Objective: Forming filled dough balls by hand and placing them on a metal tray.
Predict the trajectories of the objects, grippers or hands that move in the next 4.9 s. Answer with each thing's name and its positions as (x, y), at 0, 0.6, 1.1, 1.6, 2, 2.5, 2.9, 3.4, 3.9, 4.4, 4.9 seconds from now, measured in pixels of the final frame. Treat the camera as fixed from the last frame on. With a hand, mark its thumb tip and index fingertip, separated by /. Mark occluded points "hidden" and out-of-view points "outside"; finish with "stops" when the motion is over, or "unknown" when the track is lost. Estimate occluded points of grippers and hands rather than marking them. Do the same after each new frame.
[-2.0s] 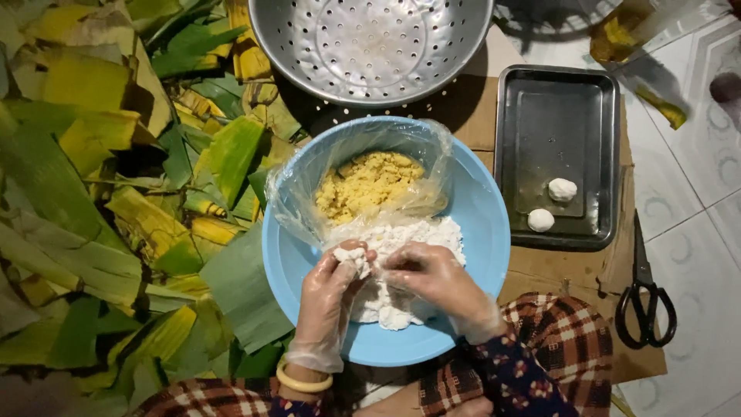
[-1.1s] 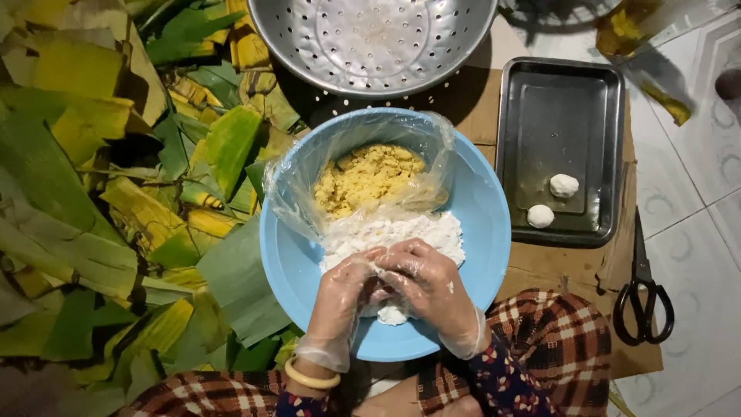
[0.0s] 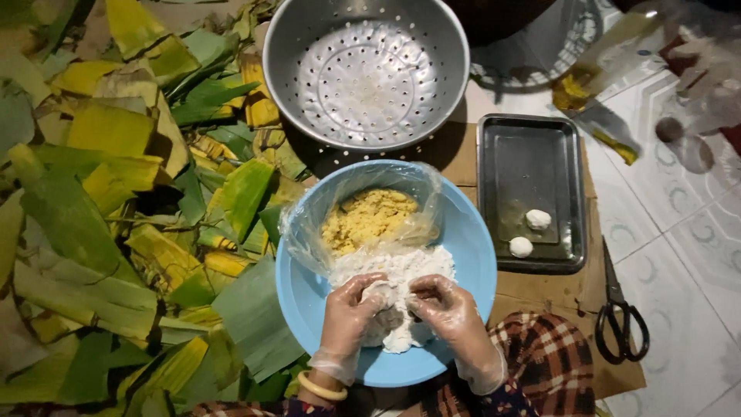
white dough ball: (377, 297) (375, 289) (371, 294) (345, 289) (342, 277) (350, 238) (350, 237) (355, 236) (353, 255) (349, 264) (359, 254)
left hand: (380, 301)/(386, 279) (375, 293)/(374, 275) (382, 300)/(376, 275) (348, 286)/(345, 272) (345, 278)/(340, 259) (345, 242)/(348, 224) (347, 241)/(341, 223) (350, 245)/(343, 224) (334, 243)/(350, 227) (341, 253)/(345, 247) (355, 256)/(358, 236)
right hand: (413, 305)/(410, 290) (392, 296)/(388, 278) (383, 302)/(379, 287) (329, 238)/(321, 207) (339, 235)/(329, 226) (352, 251)/(350, 241) (356, 250)/(351, 238) (348, 253)/(350, 219) (342, 264)/(346, 240) (348, 263)/(349, 250) (361, 262)/(363, 243)

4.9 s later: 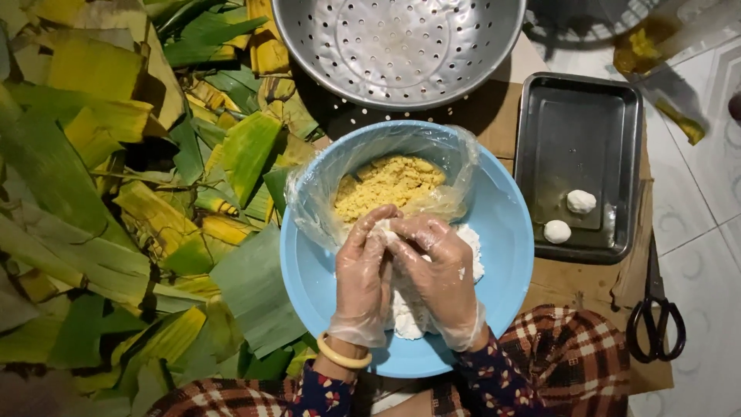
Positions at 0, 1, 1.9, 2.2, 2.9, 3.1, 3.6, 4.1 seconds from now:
white dough ball: (386, 231) (375, 240) (445, 261) (436, 268) (415, 285) (382, 272) (380, 280) (349, 246)
left hand: (380, 232)/(384, 208) (373, 236)/(375, 222) (349, 235)/(359, 194) (423, 287)/(407, 225) (334, 234)/(356, 206) (350, 237)/(390, 229) (352, 244)/(368, 257) (305, 226)/(332, 225)
right hand: (388, 241)/(392, 219) (379, 247)/(378, 231) (463, 218)/(446, 256) (419, 266)/(398, 257) (424, 238)/(424, 180) (473, 297)/(430, 203) (374, 286)/(362, 262) (404, 280)/(402, 279)

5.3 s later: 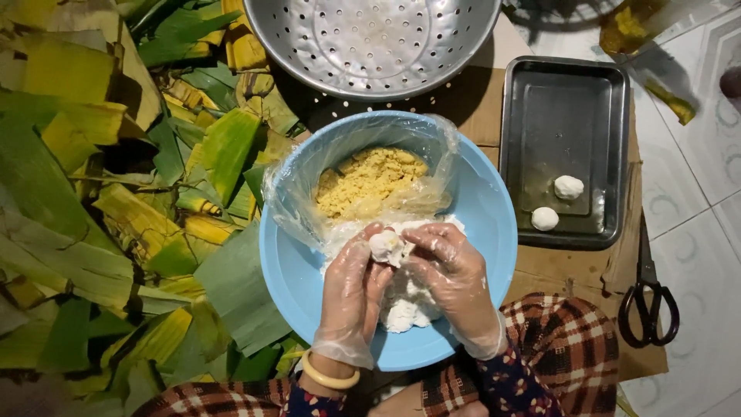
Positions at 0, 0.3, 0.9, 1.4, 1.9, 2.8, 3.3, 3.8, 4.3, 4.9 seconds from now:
white dough ball: (388, 247) (389, 243) (420, 238) (395, 248) (370, 258) (394, 288) (380, 297) (412, 284) (375, 297) (373, 270)
left hand: (365, 246)/(376, 228) (370, 250)/(372, 228) (370, 251)/(404, 226) (363, 252)/(376, 218) (354, 250)/(376, 238) (382, 301)/(362, 231) (365, 267)/(314, 205) (338, 253)/(335, 210) (341, 255)/(326, 207) (357, 256)/(371, 248)
right hand: (405, 265)/(403, 236) (395, 264)/(407, 221) (432, 227)/(400, 220) (415, 240)/(403, 239) (374, 277)/(372, 251) (382, 276)/(364, 262) (390, 274)/(356, 253) (421, 234)/(412, 276) (399, 275)/(370, 230) (374, 285)/(375, 261)

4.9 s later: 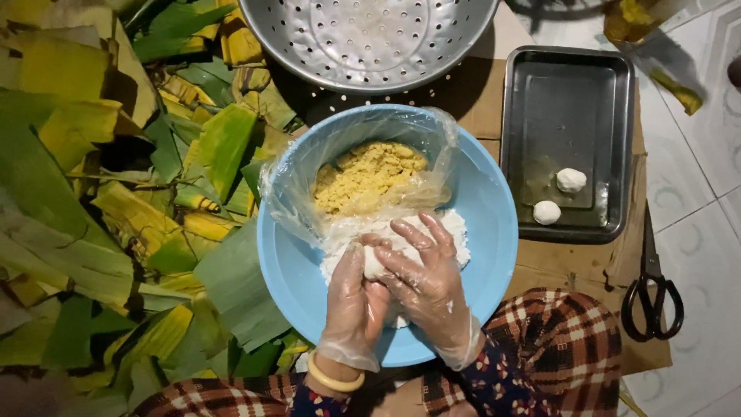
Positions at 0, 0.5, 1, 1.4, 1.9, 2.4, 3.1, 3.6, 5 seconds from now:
white dough ball: (374, 262) (376, 261) (553, 150) (536, 183) stops
white dough ball: hidden hidden hidden hidden hidden hidden (370, 241) (377, 240) (298, 228)
left hand: (359, 249)/(372, 241) (376, 257)/(368, 212) (355, 232)/(371, 200) (486, 308)/(474, 290) (450, 289)/(455, 284) (388, 249)/(393, 252) (367, 240)/(364, 220) (385, 255)/(368, 216) (297, 229)/(287, 210)
right hand: (376, 278)/(376, 253) (387, 275)/(387, 228) (550, 156)/(555, 135) (501, 240)/(473, 182) (431, 233)/(431, 216) (433, 227)/(431, 223) (422, 246)/(420, 204) (418, 236)/(417, 229) (398, 201)/(388, 190)

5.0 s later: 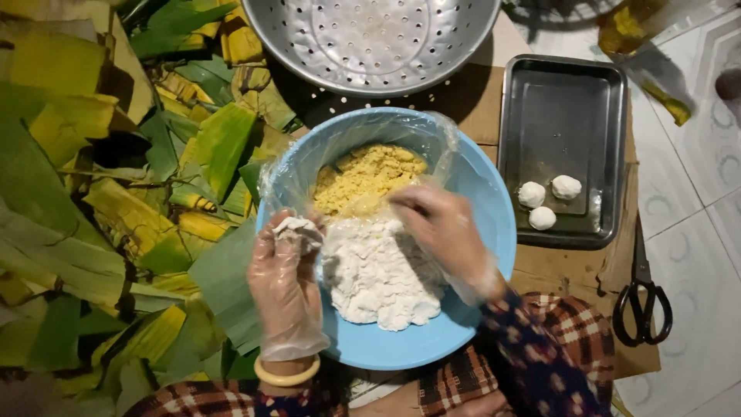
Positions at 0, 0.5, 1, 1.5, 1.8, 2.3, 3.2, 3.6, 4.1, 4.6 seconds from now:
white dough ball: (296, 232) (299, 231) (328, 221) (328, 218) (332, 217) (332, 215) (373, 252) (371, 254) stops
left hand: (296, 233)/(286, 213) (291, 232)/(281, 216) (316, 222)/(320, 207) (311, 222)/(312, 199) (338, 247)/(329, 208) (323, 219)/(314, 202) (352, 243)/(368, 227) (342, 246)/(374, 228) (341, 246)/(361, 245) (355, 253)/(373, 244)
right hand: (398, 206)/(388, 195) (346, 181)/(346, 184) (345, 219)/(341, 203) (357, 198)/(357, 181) (334, 231)/(331, 212) (366, 197)/(354, 159) (368, 264)/(369, 230) (363, 279)/(370, 236) (366, 270)/(359, 257) (366, 267)/(360, 254)

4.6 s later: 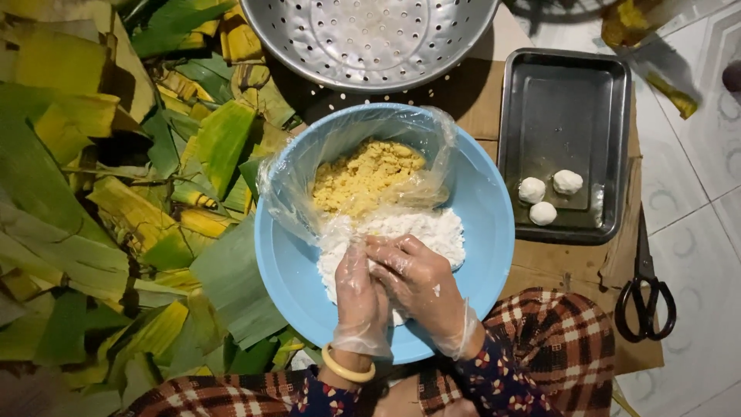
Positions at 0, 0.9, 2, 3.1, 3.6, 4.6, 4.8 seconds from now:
white dough ball: (368, 253) (422, 246) (411, 276) (403, 249) (535, 166) (587, 159) (587, 159)
left hand: (357, 248)/(375, 238) (322, 250)/(335, 204) (331, 243)/(335, 198) (387, 247)/(400, 225) (374, 246)/(367, 211) (382, 280)/(382, 248) (388, 276)/(392, 243)
right hand: (367, 263)/(361, 249) (427, 221)/(410, 237) (420, 239)/(401, 273) (402, 268)/(399, 237) (528, 162)/(525, 145) (420, 275)/(417, 271) (405, 271)/(396, 255)

